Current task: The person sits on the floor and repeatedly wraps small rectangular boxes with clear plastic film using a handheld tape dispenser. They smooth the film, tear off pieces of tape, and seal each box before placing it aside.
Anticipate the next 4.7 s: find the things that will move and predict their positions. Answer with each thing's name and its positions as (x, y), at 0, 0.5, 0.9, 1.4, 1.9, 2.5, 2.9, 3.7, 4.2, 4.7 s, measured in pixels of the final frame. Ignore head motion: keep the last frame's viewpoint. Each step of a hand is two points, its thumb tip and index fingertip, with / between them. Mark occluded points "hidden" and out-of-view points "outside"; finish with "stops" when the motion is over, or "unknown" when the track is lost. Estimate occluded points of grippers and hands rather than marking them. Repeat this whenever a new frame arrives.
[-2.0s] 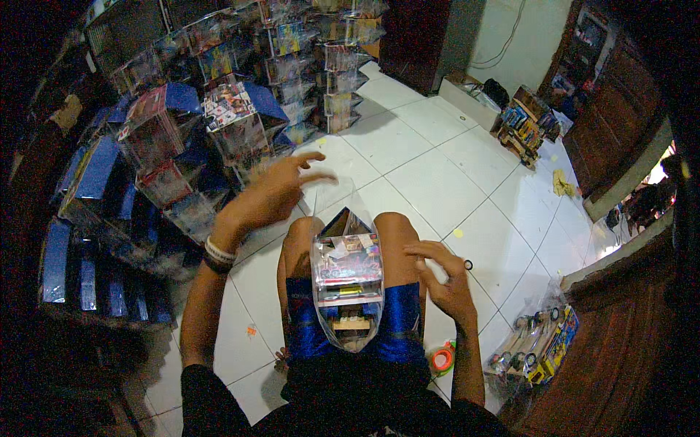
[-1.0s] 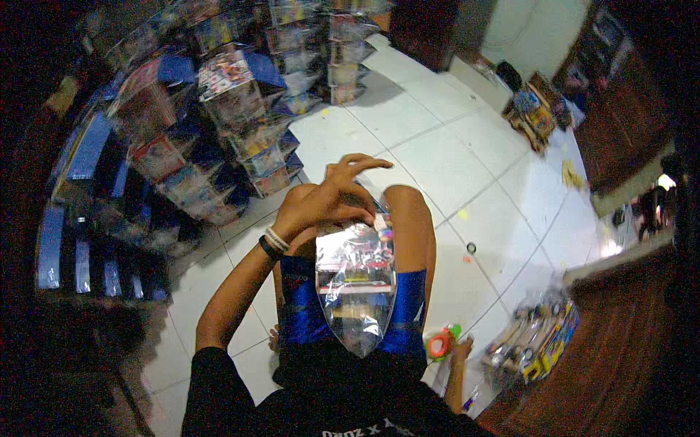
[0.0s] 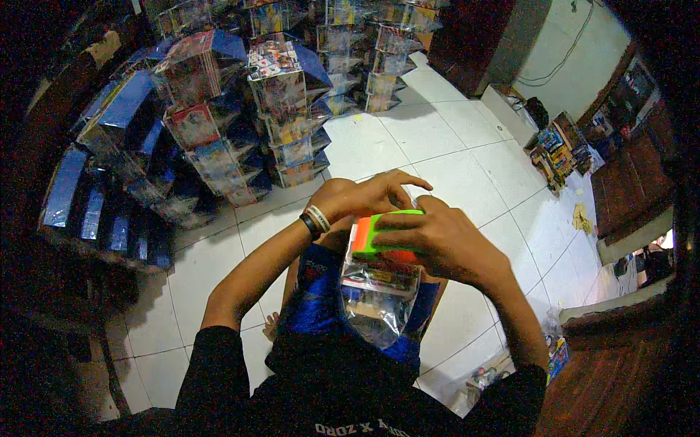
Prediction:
toy truck in clear plastic wrap: (381, 284) (382, 271) (382, 276) (376, 283) (367, 281) (373, 271) (375, 273) (387, 252) (393, 254) (392, 276)
green and orange tape dispenser: (389, 237) (456, 228) (449, 214) (451, 223) (447, 241) (457, 264) (446, 258) (441, 347) stops
left hand: (406, 223)/(413, 213) (419, 211)/(428, 201) (405, 188)/(428, 180) (363, 224)/(387, 222) (365, 225)/(385, 226) (357, 213)/(365, 220) (387, 261)/(411, 263) (366, 313)/(388, 295) (413, 343)/(412, 326) (445, 228)/(431, 213)
right hand: (416, 256)/(389, 238) (480, 248)/(458, 236) (461, 233)/(447, 208) (463, 241)/(445, 214) (457, 259)/(442, 241) (474, 278)/(457, 265) (456, 275)/(437, 262) (444, 349)/(453, 340) (372, 308)/(363, 283) (383, 310)/(366, 318)

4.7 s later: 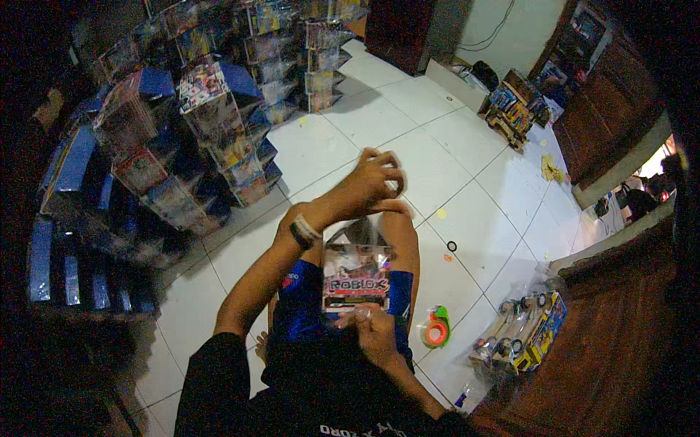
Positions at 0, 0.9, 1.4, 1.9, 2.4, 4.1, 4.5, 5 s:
toy truck in clear plastic wrap: (357, 275) (358, 290) (360, 288) (363, 290) (363, 291) (379, 205) (345, 208) (342, 230)
left hand: (401, 214)/(384, 203) (312, 234)/(315, 248) (325, 230)/(324, 240) (358, 223)/(343, 230) (353, 222)/(342, 230) (328, 273)/(329, 280) (273, 197)/(267, 202) (275, 236)/(270, 237)
right hand: (356, 311)/(344, 320) (382, 338)/(377, 354) (381, 345)/(374, 355) (371, 339)/(359, 353) (371, 338)/(362, 349) (471, 134)/(436, 145) (442, 168)/(429, 176) (393, 194)/(410, 175)

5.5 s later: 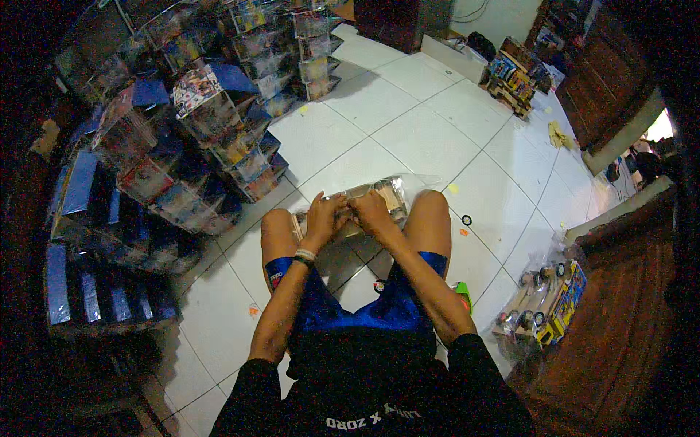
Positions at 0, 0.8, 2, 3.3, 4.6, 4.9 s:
toy truck in clear plastic wrap: (355, 211) (361, 213) (357, 218) (357, 203) (365, 202) (365, 192)
green and orange tape dispenser: (463, 295) (463, 297) (347, 179) (369, 245) (471, 284) (464, 285)
left hand: (343, 219)/(345, 202) (349, 214)/(350, 209) (354, 215)/(356, 210) (345, 194)/(348, 174) (363, 226)/(372, 174) (363, 211)/(333, 157)
right hand: (352, 212)/(347, 206) (469, 294)/(477, 302) (344, 169)/(346, 161) (368, 265)/(371, 243) (477, 287)/(482, 282) (475, 279)/(494, 279)

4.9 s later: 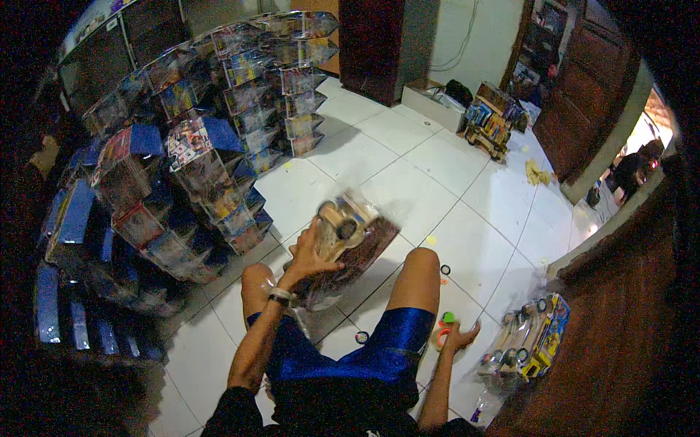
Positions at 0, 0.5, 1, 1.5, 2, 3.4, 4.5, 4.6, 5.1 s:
toy truck in clear plastic wrap: (345, 249) (348, 292) (320, 287) (324, 288) (325, 288) (358, 303) (325, 296) (332, 295) (378, 315)
green and orange tape dispenser: (445, 331) (427, 334) (427, 334) (427, 334) (427, 334) (465, 257) (527, 258) (510, 256) (378, 261)
left hand: (342, 268)/(314, 216) (342, 371)/(312, 311) (341, 359)/(343, 339) (385, 381)/(382, 369) (313, 306)/(321, 300) (375, 253)/(391, 263) (321, 243)/(341, 234) (333, 246)/(355, 234) (377, 268)/(392, 254)
right hand: (456, 324)/(476, 323) (385, 265)/(390, 251) (377, 287)/(371, 276) (340, 354)/(319, 337) (344, 308)/(342, 296) (470, 263)/(467, 256) (541, 258)/(529, 232) (528, 258)/(518, 228) (397, 255)/(365, 232)

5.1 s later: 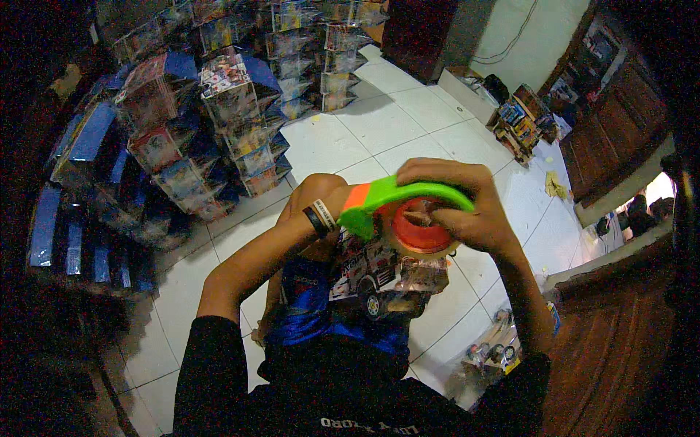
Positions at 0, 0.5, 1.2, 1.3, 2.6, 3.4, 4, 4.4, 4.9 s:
toy truck in clear plastic wrap: (388, 275) (395, 272) (387, 272) (387, 272) (300, 235) (308, 241) (310, 246) (309, 247) (316, 262)
green and orange tape dispenser: (410, 213) (376, 232) (417, 229) (431, 224) hidden (425, 292) stops
left hand: (398, 227)/(414, 217) (368, 206)/(377, 182) (381, 215)/(393, 184) (393, 217)/(409, 188) (344, 263)/(332, 224) (288, 132)/(269, 114) (299, 181)/(307, 163) (291, 204)/(271, 207) (297, 237)/(298, 215)
right hand: (432, 210)/(406, 180) (365, 237)/(357, 213) (412, 230)/(376, 214) (428, 233)/(384, 219) (405, 255)/(400, 251) (431, 287)/(449, 286) (279, 173)/(274, 168) (286, 167)/(275, 161) (338, 218)/(335, 214)

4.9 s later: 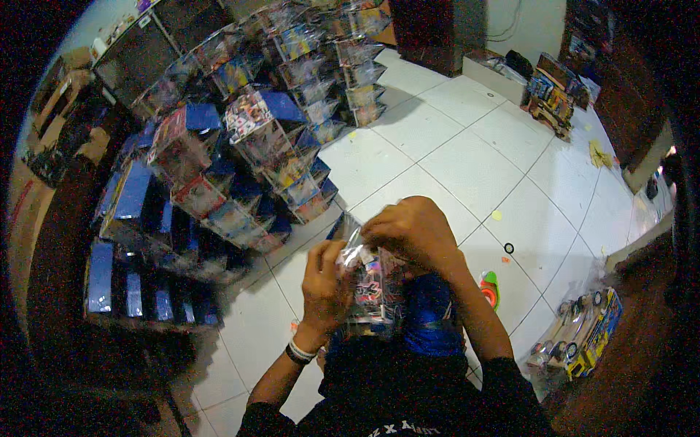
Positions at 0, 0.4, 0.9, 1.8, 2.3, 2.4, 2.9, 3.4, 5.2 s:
toy truck in clear plastic wrap: (366, 284) (365, 279) (374, 275) (373, 263) (389, 255) (390, 256) (400, 267) (389, 252) (429, 268)
green and orange tape dispenser: (489, 291) (489, 291) (489, 291) (487, 294) (493, 241) (483, 202) (322, 263) (384, 235) (488, 304)
left hand: (343, 263)/(340, 244) (368, 290)/(361, 259) (356, 269)/(335, 232) (407, 306)/(384, 258) (428, 295)/(404, 252) (431, 295)/(407, 252) (436, 293)/(418, 258) (420, 304)/(407, 276) (385, 248)/(398, 230)
right hand: (381, 239)/(377, 236) (390, 248)/(377, 234) (384, 268)/(371, 233) (490, 281)/(505, 277) (500, 239)/(502, 233) (498, 200)/(495, 193) (342, 242)/(324, 238) (433, 240)/(392, 221) (503, 261)/(521, 250)

